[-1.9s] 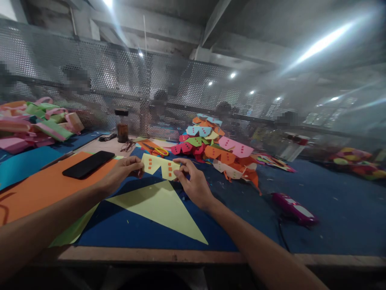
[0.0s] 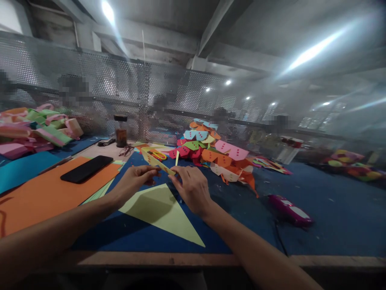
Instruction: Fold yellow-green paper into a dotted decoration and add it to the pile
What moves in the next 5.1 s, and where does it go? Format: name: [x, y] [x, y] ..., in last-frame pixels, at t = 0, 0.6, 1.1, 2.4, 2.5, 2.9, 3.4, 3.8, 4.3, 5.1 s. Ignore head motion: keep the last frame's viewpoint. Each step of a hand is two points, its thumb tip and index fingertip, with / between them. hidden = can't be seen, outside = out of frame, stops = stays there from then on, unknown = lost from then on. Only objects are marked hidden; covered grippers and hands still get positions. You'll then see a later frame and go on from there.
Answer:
yellow-green folded paper with orange dots: [159, 164] [156, 170] [157, 175] [162, 207] [160, 210] [149, 215] [152, 221] [143, 217] [133, 215] [120, 222]
left hand: [159, 171]/[161, 170] [157, 168]/[154, 180] [156, 174]/[155, 185] [162, 193]/[159, 195] [162, 190]/[160, 191] [160, 183]/[154, 189] [164, 187]/[158, 191] [164, 181]/[157, 186] [163, 187]/[157, 189] [163, 186]/[160, 189]
right hand: [170, 175]/[170, 171] [160, 186]/[161, 179] [174, 170]/[173, 164] [168, 177]/[166, 176] [167, 178]/[165, 177] [162, 181]/[162, 182] [162, 180]/[165, 185] [165, 175]/[166, 176] [166, 174]/[167, 175] [163, 181]/[163, 182]

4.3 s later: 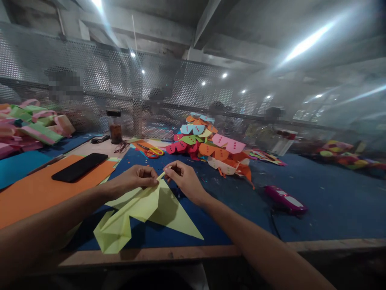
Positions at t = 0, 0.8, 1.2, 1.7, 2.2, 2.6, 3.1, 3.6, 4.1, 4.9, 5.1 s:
yellow-green folded paper with orange dots: [130, 213] [117, 220] [111, 219] [107, 218] [106, 217] [105, 216] [102, 213] [107, 216] [113, 219] [115, 212] [119, 208]
right hand: [163, 169]/[164, 171] [160, 177]/[160, 178] [159, 179]/[158, 180] [160, 183]/[157, 183] [160, 183]/[157, 184] [160, 183]/[157, 184] [159, 185]/[156, 185] [159, 178]/[158, 185] [157, 182]/[159, 183] [160, 181]/[162, 183] [162, 176]/[164, 180]

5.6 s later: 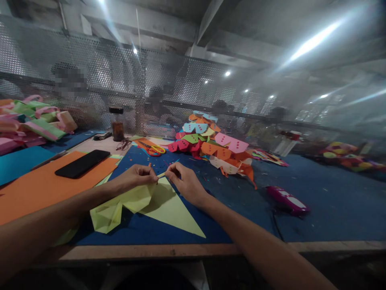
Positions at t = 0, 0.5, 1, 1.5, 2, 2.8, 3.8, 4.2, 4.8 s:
yellow-green folded paper with orange dots: [124, 202] [123, 201] [123, 203] [127, 202] [128, 200] [129, 198] [136, 196] [139, 194] [147, 183]
left hand: [160, 178]/[155, 183] [159, 178]/[153, 183] [159, 178]/[154, 184] [159, 178]/[155, 183] [159, 178]/[154, 182] [160, 179]/[153, 182] [154, 166]/[149, 172] [152, 167]/[149, 172] [148, 161]/[145, 164]
right hand: [166, 171]/[168, 175] [165, 171]/[168, 174] [166, 172]/[165, 175] [168, 170]/[170, 176] [167, 169]/[170, 176] [168, 169]/[171, 175] [144, 208]/[138, 192] [147, 198]/[147, 198] [157, 179]/[156, 183]

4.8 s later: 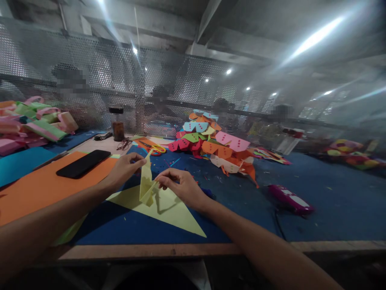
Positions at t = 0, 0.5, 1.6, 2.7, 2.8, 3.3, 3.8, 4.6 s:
left hand: [148, 160]/[145, 164] [156, 167]/[152, 170] [159, 177]/[157, 180] stops
right hand: [157, 178]/[156, 183] [159, 175]/[158, 179] [161, 173]/[161, 178] [161, 173]/[162, 179] [162, 172]/[163, 179] [160, 174]/[162, 178] [162, 173]/[163, 174] [159, 178]/[160, 176]

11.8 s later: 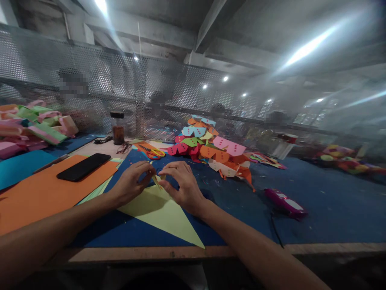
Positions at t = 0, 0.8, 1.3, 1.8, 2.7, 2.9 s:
yellow-green folded paper with orange dots: [157, 179] [162, 171] stops
left hand: [152, 173]/[154, 176] [147, 161]/[150, 161] [143, 160]/[145, 159] [147, 162]/[147, 159] [147, 164]/[144, 159] [147, 164]/[142, 159]
right hand: [160, 180]/[159, 174] [175, 165]/[174, 168] [180, 160]/[178, 162] stops

